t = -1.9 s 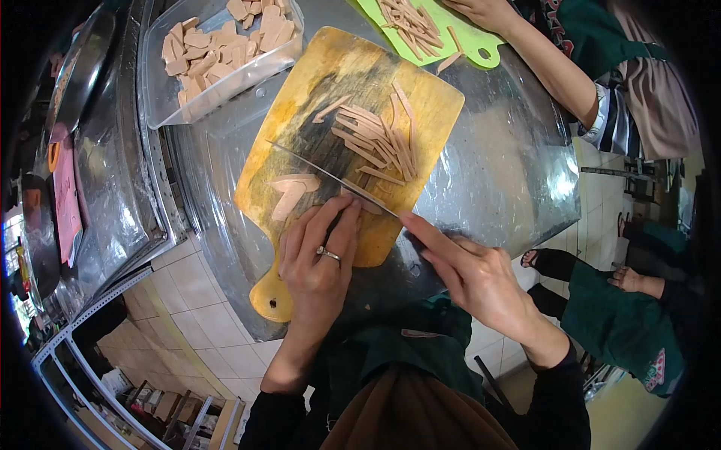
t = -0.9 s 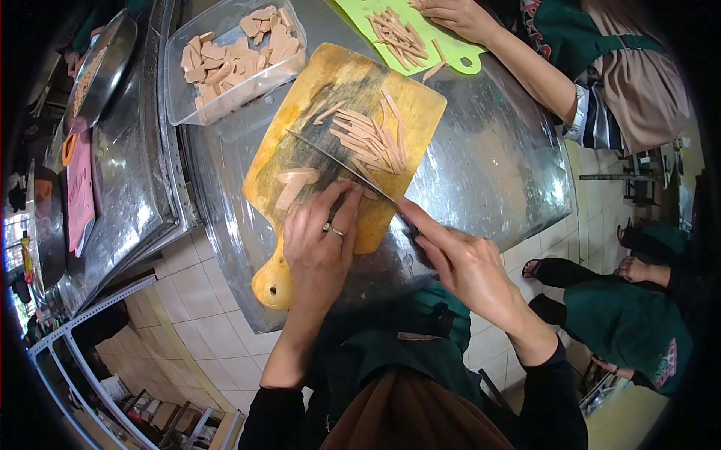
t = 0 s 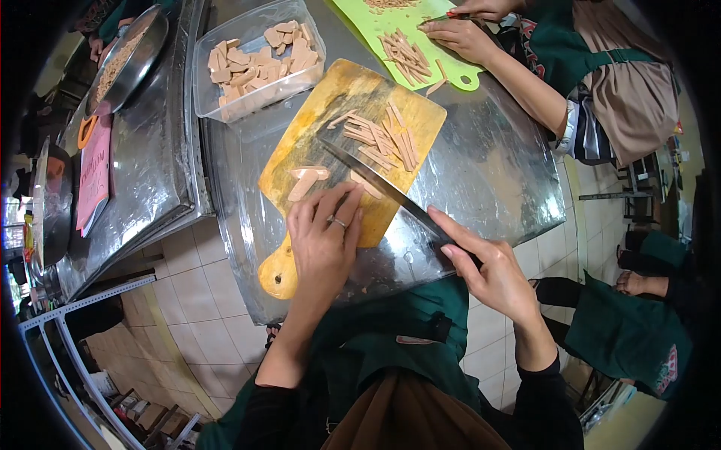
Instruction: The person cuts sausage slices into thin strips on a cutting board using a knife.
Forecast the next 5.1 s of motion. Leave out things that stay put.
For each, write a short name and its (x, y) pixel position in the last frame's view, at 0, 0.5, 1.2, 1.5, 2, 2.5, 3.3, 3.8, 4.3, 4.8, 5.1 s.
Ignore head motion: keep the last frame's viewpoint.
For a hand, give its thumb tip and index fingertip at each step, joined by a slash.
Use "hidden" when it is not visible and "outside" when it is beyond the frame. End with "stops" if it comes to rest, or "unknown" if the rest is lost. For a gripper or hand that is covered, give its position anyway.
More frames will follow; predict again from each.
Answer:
large kitchen knife with black handle: (389, 191) (389, 202) (385, 198) (384, 198) (356, 159) (380, 205) (386, 203) (386, 183) (383, 200) (348, 184) (351, 158)
oval sausage slice: (301, 188) (301, 188) (301, 188) (301, 188) (301, 188) (296, 188) (342, 208) (363, 191) stops
left hand: (354, 214)/(356, 191) (355, 213)/(360, 185) (354, 213)/(359, 183) (354, 212)/(359, 188) (354, 211)/(361, 184) (297, 194)/(285, 175) (326, 222)/(318, 205) (351, 207)/(352, 189) (354, 212)/(360, 189) stops
right hand: (447, 250)/(431, 211) (444, 266)/(429, 225) (443, 266)/(428, 220) (443, 270)/(426, 220) (405, 210)/(388, 163) (437, 259)/(417, 222) (440, 261)/(425, 218) (440, 243)/(425, 198) (450, 265)/(431, 218) (419, 246)/(393, 195) (406, 217)/(388, 171)

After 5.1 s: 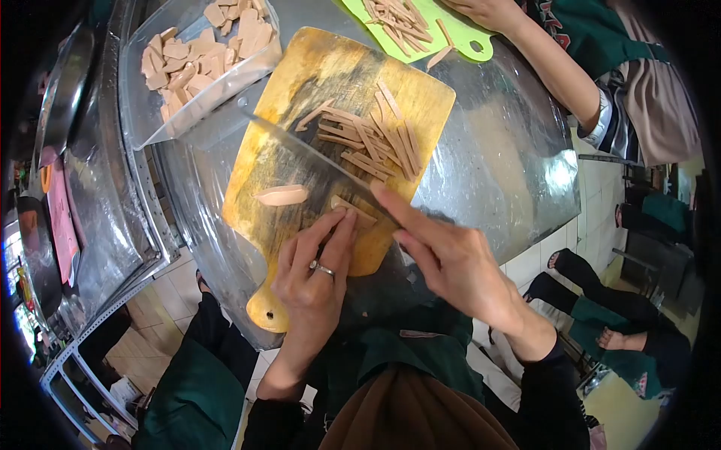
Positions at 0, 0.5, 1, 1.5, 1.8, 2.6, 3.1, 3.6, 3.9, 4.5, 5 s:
large kitchen knife with black handle: (332, 171) (366, 216) (411, 163) (455, 141) (473, 154) (394, 242) (385, 230) (335, 195) (348, 188) (366, 220) (343, 201)
left hand: (344, 238)/(349, 214) (340, 238)/(348, 215) (341, 238)/(347, 216) (427, 233)/(431, 204) (425, 232)/(428, 216) (343, 243)/(346, 222) (338, 240)/(346, 212) (337, 245)/(346, 214) (339, 238)/(346, 215) (339, 235)/(344, 219) (336, 244)/(344, 216)
right hand: (408, 241)/(383, 188) (440, 286)/(420, 237) (456, 254)/(458, 208) (479, 256)/(483, 230) (491, 266)/(496, 237) (468, 305)/(453, 269) (463, 299)/(445, 261) (418, 253)/(392, 206) (435, 261)/(413, 212) (449, 288)/(426, 249) (424, 269)/(399, 227)

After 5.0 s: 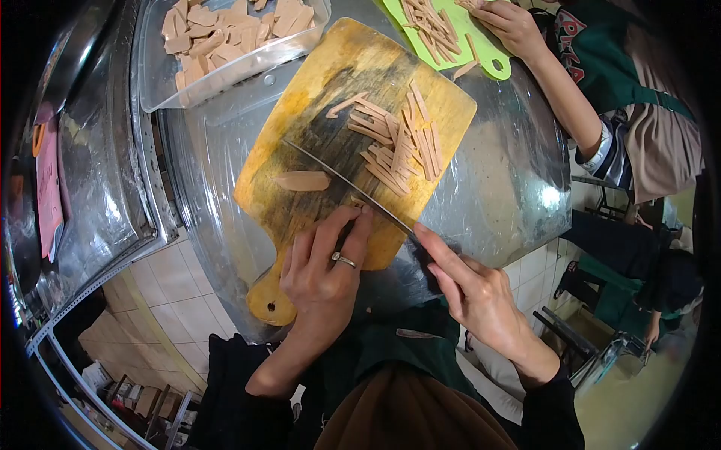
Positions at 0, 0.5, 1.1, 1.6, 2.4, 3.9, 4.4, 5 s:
large kitchen knife with black handle: (363, 196) (368, 177) (399, 208) (381, 222) (372, 228) (357, 223) (362, 208) (389, 196)
oval sausage slice: (304, 181) (304, 181) (325, 201) (351, 224) stops
left hand: (350, 238)/(365, 210) (358, 226)/(359, 213) (314, 230)/(312, 207) (341, 252)/(345, 234) (354, 239)/(351, 224) (347, 241)/(346, 226) stops
right hand: (434, 269)/(419, 226) (443, 256)/(428, 204) (457, 282)/(448, 241) (450, 295)/(435, 254) (443, 301)/(429, 256) (431, 293)/(415, 249) (438, 284)/(422, 236) (460, 284)/(448, 240)

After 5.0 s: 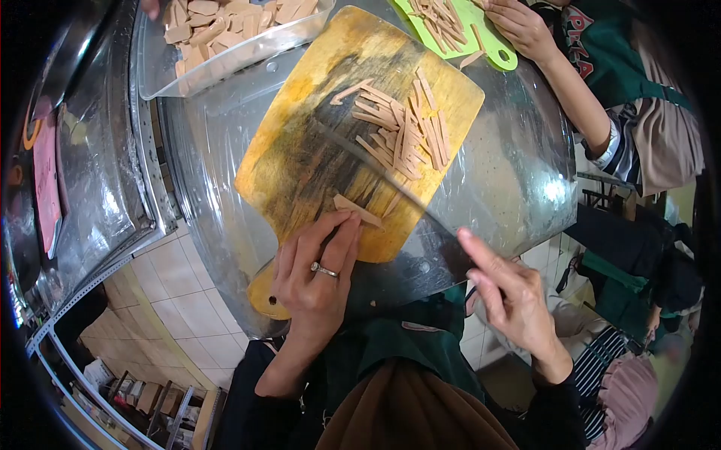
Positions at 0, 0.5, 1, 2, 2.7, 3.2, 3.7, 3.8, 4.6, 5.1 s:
large kitchen knife with black handle: (397, 186) (370, 229) (349, 222) (360, 219) stops
oval sausage slice: (358, 211) (351, 220) (350, 226) (353, 219) stops
right hand: (469, 278)/(458, 232) (454, 302)/(433, 255) (445, 291)/(415, 244) (446, 289)/(427, 242) stops

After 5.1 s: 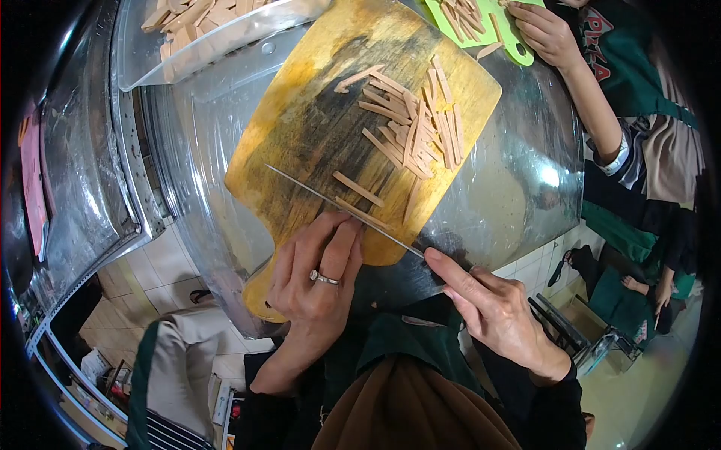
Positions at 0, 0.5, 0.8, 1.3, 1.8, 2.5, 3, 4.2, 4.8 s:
large kitchen knife with black handle: (359, 219) (334, 204) (370, 220) (424, 140) (475, 91) (462, 121) (491, 164) (442, 182) (457, 194)
oval sausage slice: hidden hidden hidden hidden hidden hidden outside (380, 220) (380, 220)
left hand: (348, 235)/(351, 219) (346, 234)/(349, 222) (348, 234)/(351, 225) (371, 203)/(366, 196) outside outside outside (339, 208)/(335, 184) (369, 197)/(343, 164)
right hand: (447, 293)/(432, 250) (420, 272)/(398, 224) (436, 274)/(421, 225) (479, 201)/(462, 137) (507, 190)/(513, 125) (492, 217)/(500, 163) (502, 247)/(515, 195) (475, 260)/(480, 211) (482, 271)/(491, 227)

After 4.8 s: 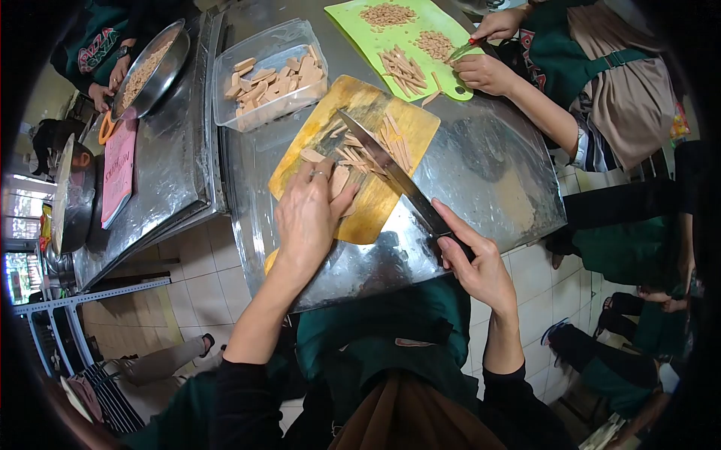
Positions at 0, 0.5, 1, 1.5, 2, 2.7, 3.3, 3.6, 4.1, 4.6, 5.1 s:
large kitchen knife with black handle: (400, 180) (404, 182) (401, 183) (406, 182) (414, 207) (411, 225) (411, 231) (404, 233) (400, 231) (400, 228) (389, 229)
oval sausage slice: (339, 180) (339, 180) (339, 180) (346, 186) (355, 200) (362, 206) stops
oval sausage slice: hidden (312, 178) (302, 174) (293, 171) stops
oval sausage slice: (346, 209) (338, 210) (330, 200) (322, 190) (313, 180) stops
left hand: (348, 191)/(332, 172) (338, 208)/(330, 204) (335, 183)/(320, 167) (348, 193)/(336, 179) (343, 206)/(335, 189) (356, 235)/(349, 183) (368, 229)/(351, 193) (372, 225)/(346, 196) (361, 233)/(341, 198) (354, 224)/(352, 198) (353, 239)/(354, 216)
right hand: (440, 242)/(434, 202) (443, 246)/(438, 205) (441, 246)/(434, 206) (444, 245)/(439, 205) (452, 269)/(448, 230) (457, 291)/(452, 255) (453, 290)/(446, 254) (446, 288)/(438, 253) (448, 282)/(439, 252) (447, 280)/(438, 251) (445, 286)/(429, 243)

